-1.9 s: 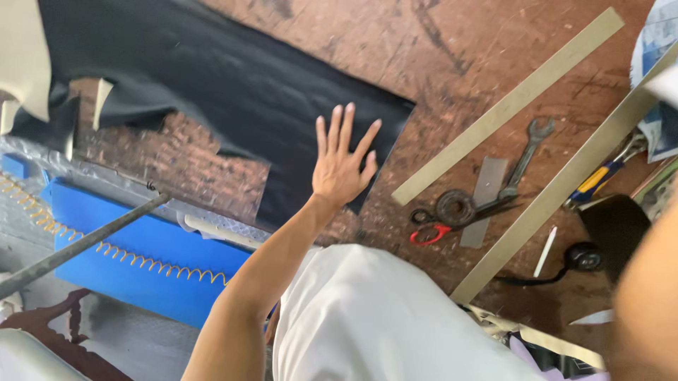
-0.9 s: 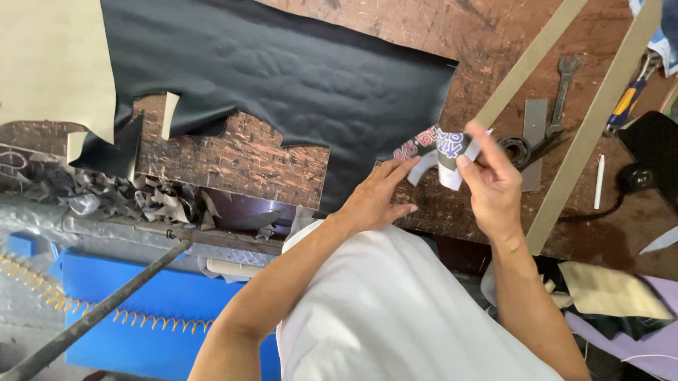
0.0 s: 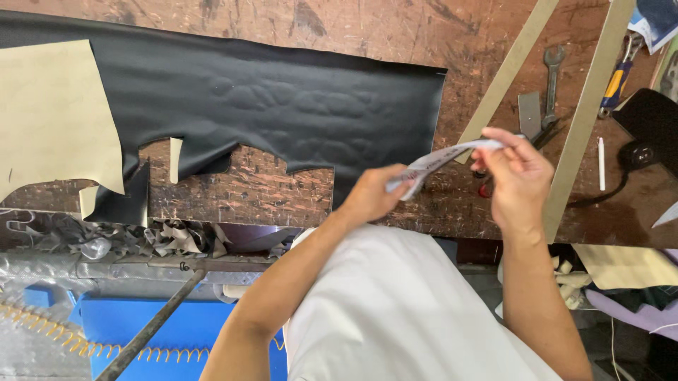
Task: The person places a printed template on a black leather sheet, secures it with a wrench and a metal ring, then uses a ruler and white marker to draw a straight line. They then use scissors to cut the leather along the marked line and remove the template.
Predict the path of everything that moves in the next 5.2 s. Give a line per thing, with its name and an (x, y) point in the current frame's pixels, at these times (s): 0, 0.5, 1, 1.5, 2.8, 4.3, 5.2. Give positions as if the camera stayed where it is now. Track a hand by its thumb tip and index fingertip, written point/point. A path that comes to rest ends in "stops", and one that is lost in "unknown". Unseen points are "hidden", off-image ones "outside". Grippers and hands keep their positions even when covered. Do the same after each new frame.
printed paper template: (443, 158) (376, 134) (366, 137) (370, 113) (359, 139) (362, 142) (355, 145)
left hand: (410, 185)/(412, 173) (312, 123)/(311, 118) (305, 115)/(303, 115) (297, 102)/(299, 107) (305, 147)/(297, 136) (314, 146)/(312, 134) (395, 179)/(407, 152)
right hand: (484, 149)/(487, 129) (433, 139)/(436, 135) (424, 150)/(424, 147) (455, 128)/(440, 127) (419, 143)/(433, 135) (419, 146)/(438, 140) (414, 150)/(436, 142)

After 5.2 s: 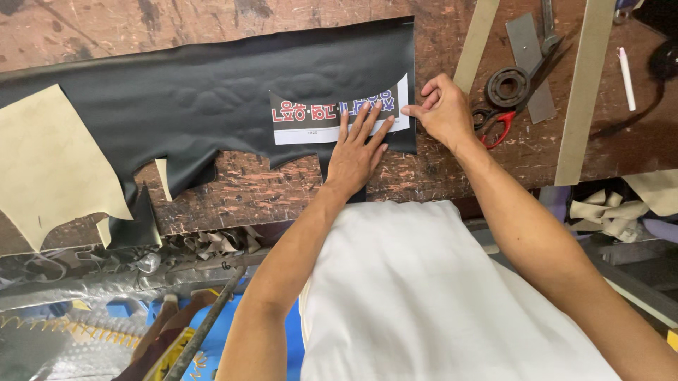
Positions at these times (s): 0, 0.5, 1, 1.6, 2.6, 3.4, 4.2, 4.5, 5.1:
left hand: (388, 147)/(393, 116) (368, 149)/(369, 121) (272, 156)/(282, 132) (288, 142)/(281, 128) (289, 144)/(277, 116) stops

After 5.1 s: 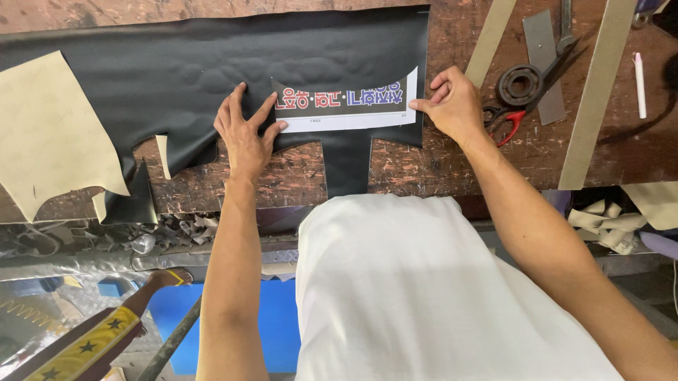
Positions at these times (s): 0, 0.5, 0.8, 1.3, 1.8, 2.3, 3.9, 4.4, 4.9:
printed paper template: (344, 108) (345, 108) (345, 107) (345, 108) (345, 109) (345, 105) hidden hidden (325, 100)
metal bearing ring: (520, 86) (520, 86) (520, 86) (520, 86) (520, 86) (522, 85) (412, 61) (408, 68) (421, 68)
left hand: (287, 127)/(276, 97) (287, 127)/(276, 98) (287, 127)/(277, 97) (371, 122)/(372, 98) (405, 123)/(406, 95) (408, 121)/(411, 93) unknown
right hand: (412, 106)/(434, 90) (412, 106)/(434, 89) (411, 106)/(434, 89) (411, 106)/(434, 89) (419, 106)/(438, 89) (511, 107)/(541, 74) (424, 74)/(447, 48) (425, 88)/(414, 62) (432, 90)/(413, 57)

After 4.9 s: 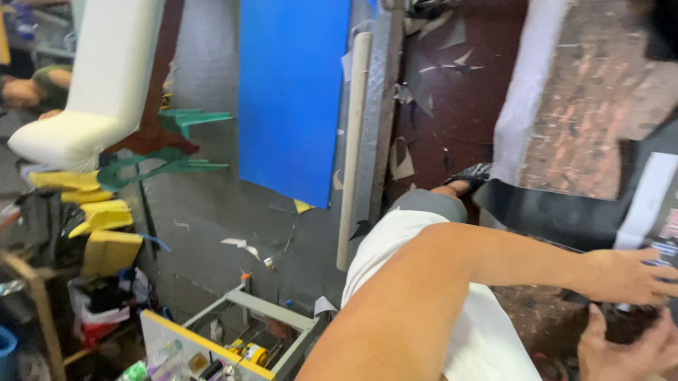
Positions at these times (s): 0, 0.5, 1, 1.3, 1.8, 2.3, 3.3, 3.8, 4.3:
printed paper template: (657, 228) (654, 237) (661, 251) (655, 251) stops
metal bearing ring: (627, 317) (626, 318) (626, 321) (617, 377) (598, 370) (634, 315) stops
left hand: (645, 301)/(674, 306) (604, 295)/(656, 302) (579, 289)/(638, 296) (578, 287)/(634, 295) (575, 286)/(627, 292) (575, 287)/(668, 295) (642, 171)/outside (641, 168)/outside (642, 167)/outside
right hand: (591, 317)/(652, 320) (585, 308)/(664, 318) (585, 311)/(671, 339) (580, 352)/outside (563, 347)/outside (588, 304)/(673, 329) outside outside outside

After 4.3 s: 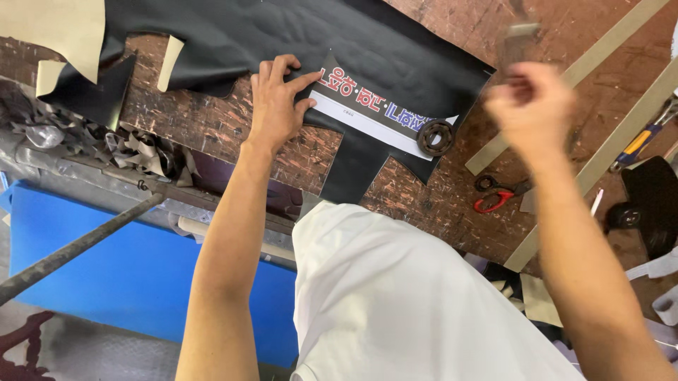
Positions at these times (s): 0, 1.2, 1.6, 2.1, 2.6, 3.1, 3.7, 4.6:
steel wrench: (516, 66) (359, 103) stops
white marker: (596, 201) (590, 207) (597, 199) (545, 163) (543, 113) (547, 106) (420, 166) (454, 192)
shorter beige ruler: (581, 70) (581, 70) (581, 70) (581, 70) (563, 97) (559, 99) (366, 164) (383, 167)
left hand: (313, 105)/(319, 74) (307, 106)/(312, 72) (369, 180)/(383, 155) (329, 208)/(328, 186) (340, 219)/(342, 199) (347, 208)/(348, 189) (319, 150)/(282, 135) (346, 143)/(307, 116)
right hand: (502, 99)/(508, 82) (577, 210)/(592, 205) (583, 197)/(596, 193) (528, 155)/(565, 144) (517, 100)/(561, 99) (531, 105)/(539, 104) (417, 159)/(413, 156) (440, 193)/(447, 172)

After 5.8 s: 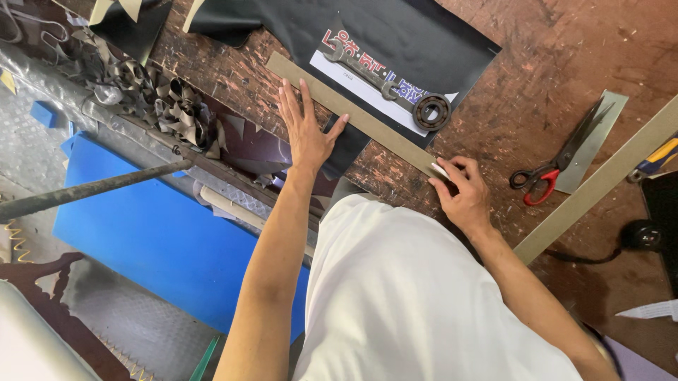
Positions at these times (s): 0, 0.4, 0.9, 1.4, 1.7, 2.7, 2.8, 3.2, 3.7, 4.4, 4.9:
white marker: (441, 170) (441, 171) (441, 172) (441, 171) (442, 172) (441, 172) (442, 172) (442, 171) (414, 137) (334, 86) (380, 115)
right hand: (431, 182)/(439, 160) (430, 182)/(439, 161) (431, 182)/(439, 161) (431, 182)/(438, 161) (431, 183)/(438, 163) (431, 182)/(438, 162) (430, 182)/(438, 162) (430, 182)/(438, 162) (421, 152)/(419, 130) (343, 84)/(337, 79) (397, 117)/(389, 116)

